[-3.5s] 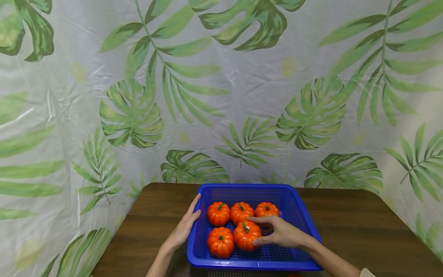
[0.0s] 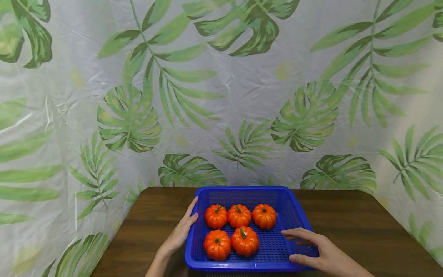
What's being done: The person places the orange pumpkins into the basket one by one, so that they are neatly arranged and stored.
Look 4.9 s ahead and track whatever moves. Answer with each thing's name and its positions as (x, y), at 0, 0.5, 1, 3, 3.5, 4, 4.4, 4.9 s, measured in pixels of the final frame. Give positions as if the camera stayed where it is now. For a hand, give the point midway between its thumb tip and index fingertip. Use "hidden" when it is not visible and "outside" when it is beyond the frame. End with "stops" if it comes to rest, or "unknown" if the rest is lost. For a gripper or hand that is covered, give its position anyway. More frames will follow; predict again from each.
small orange pumpkin: hidden hidden hidden hidden hidden hidden (293, 260) (292, 248)
right hand: (288, 242) (306, 260) outside unknown

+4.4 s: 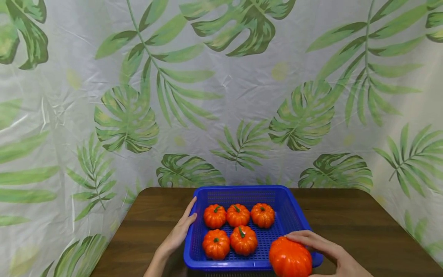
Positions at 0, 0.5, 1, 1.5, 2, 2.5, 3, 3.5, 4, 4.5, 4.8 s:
small orange pumpkin: (291, 258) (290, 247) (291, 240) (292, 230) (290, 226) (290, 229) (289, 229) (287, 228) (285, 226) (281, 228) (275, 229)
right hand: (300, 251) (299, 240) (299, 234) (301, 222) (298, 219) (296, 220) (293, 222) (292, 222) (289, 220) (279, 225) (275, 225)

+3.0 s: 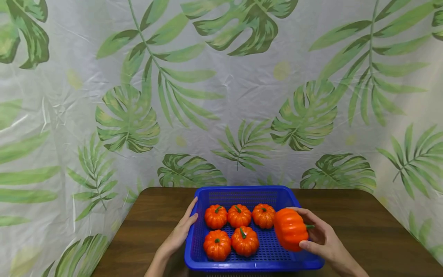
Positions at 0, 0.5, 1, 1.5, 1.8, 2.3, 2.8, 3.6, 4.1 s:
small orange pumpkin: (291, 230) (289, 229) (287, 227) (282, 229) (277, 230) (273, 236) (272, 242) stops
right hand: (295, 223) (294, 223) (291, 221) (281, 226) (277, 226) (272, 233) (272, 239) (270, 236) (269, 235)

